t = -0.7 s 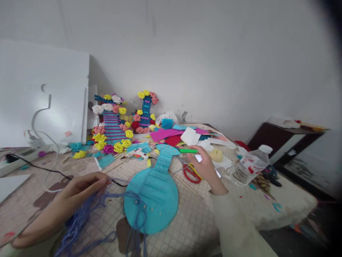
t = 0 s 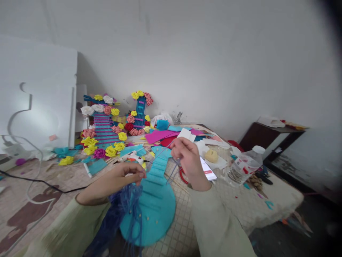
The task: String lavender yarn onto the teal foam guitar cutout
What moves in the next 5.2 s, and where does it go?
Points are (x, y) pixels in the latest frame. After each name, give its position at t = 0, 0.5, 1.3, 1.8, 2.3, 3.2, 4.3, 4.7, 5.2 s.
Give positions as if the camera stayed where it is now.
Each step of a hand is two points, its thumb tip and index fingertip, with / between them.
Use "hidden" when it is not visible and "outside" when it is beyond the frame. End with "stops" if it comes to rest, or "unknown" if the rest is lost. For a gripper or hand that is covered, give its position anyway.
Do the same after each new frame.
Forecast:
lavender yarn bundle: (122, 207) (125, 194) (143, 169) (148, 162) (158, 167) (155, 173) (146, 169) (144, 172) (153, 169)
left hand: (146, 174)/(144, 182) (136, 169)/(136, 177) (148, 158)/(148, 159) (145, 165)/(152, 151) (154, 164)/(151, 161) (145, 174)/(154, 166) (136, 165)/(144, 161) (131, 169)/(138, 169) (134, 168)/(141, 169)
right hand: (176, 139)/(172, 147) (199, 123)/(195, 129) (147, 144)/(146, 152) (165, 133)/(160, 135) (157, 138)/(152, 139) (187, 122)/(184, 124) (153, 146)/(152, 153) (154, 148)/(150, 152) (158, 140)/(158, 144)

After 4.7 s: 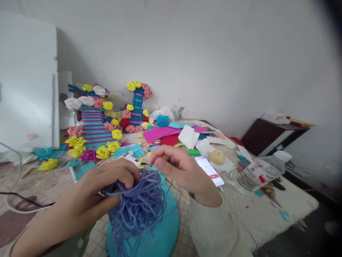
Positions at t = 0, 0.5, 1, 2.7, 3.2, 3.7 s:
lavender yarn bundle: (139, 201) (152, 192) (166, 167) (152, 179) (154, 183) (153, 183)
left hand: (120, 191)/(129, 193) (125, 187)/(135, 190) (115, 173)/(119, 177) unknown
right hand: (153, 164)/(148, 167) (159, 150)/(159, 153) (168, 138)/(167, 145) (157, 145)/(163, 162) (159, 144)/(162, 158) (152, 158)/(151, 164)

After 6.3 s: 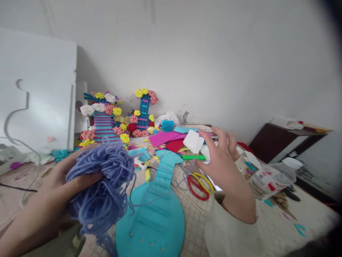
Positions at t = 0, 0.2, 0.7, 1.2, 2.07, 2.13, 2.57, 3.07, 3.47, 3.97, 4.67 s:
lavender yarn bundle: (103, 186) (107, 187) (125, 188) (137, 210) (145, 207) (144, 207) (138, 202) (125, 217) (139, 207) (129, 200) (134, 205)
left hand: (101, 165)/(102, 148) (110, 168)/(109, 150) (129, 180)/(127, 156) unknown
right hand: (198, 157)/(199, 140) (198, 160)/(194, 156) (152, 179)/(152, 181) (150, 180)/(148, 185) (147, 181)/(147, 189) (146, 182)/(147, 189) (150, 179)/(151, 183) (155, 172)/(154, 178) (151, 182)/(151, 183) (132, 234)/(141, 230) (141, 185)/(141, 166)

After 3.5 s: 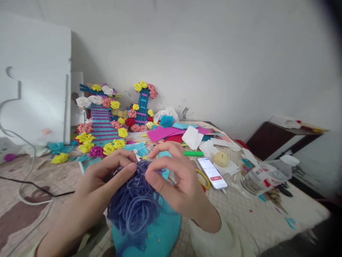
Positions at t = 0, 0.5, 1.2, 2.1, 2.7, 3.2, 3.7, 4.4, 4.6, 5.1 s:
lavender yarn bundle: (135, 200) (124, 193) (130, 198) (144, 178) (145, 173) (134, 191) (141, 166) (143, 153) (140, 151) (141, 155)
left hand: (134, 167)/(135, 174) (128, 154)/(126, 163) (137, 161)/(135, 169) (144, 177)/(141, 156) (136, 167)/(141, 152) (136, 167)/(142, 166) (138, 169)/(136, 170) (136, 157)/(139, 161) (144, 158)/(141, 153) (141, 159)/(143, 158)
right hand: (148, 175)/(148, 177) (126, 227)/(136, 223) (137, 178)/(138, 160) (162, 157)/(157, 162) (163, 161)/(155, 158) (147, 182)/(144, 178) (151, 156)/(151, 165) (159, 144)/(151, 150) (152, 151)/(148, 155) (151, 159)/(151, 146)

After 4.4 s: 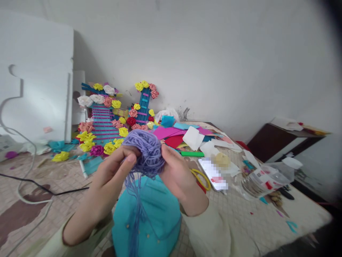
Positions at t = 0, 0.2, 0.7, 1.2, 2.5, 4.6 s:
lavender yarn bundle: (144, 153) (141, 152) (142, 155) (139, 159) (138, 159) (141, 155)
left hand: (138, 157)/(140, 162) (145, 158)/(143, 153) (143, 159)/(144, 159) unknown
right hand: (160, 145)/(152, 150) (154, 152)/(149, 156) (153, 160)/(153, 146) (161, 150)/(158, 144) (150, 156)/(148, 149) (157, 149)/(154, 148)

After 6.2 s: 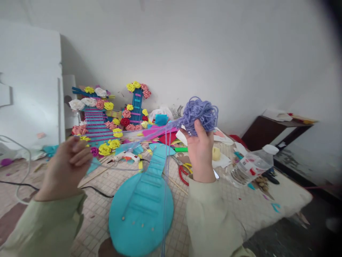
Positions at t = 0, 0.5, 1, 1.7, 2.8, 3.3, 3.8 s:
lavender yarn bundle: (199, 116) (226, 115) (187, 127) (191, 152) (177, 172) (167, 182) (164, 179)
right hand: (196, 122)/(202, 117) (225, 120)/(227, 116) (189, 134)/(190, 125) (194, 151)/(191, 145) (177, 170)/(181, 158) (158, 191)/(160, 184) (158, 184)/(158, 180)

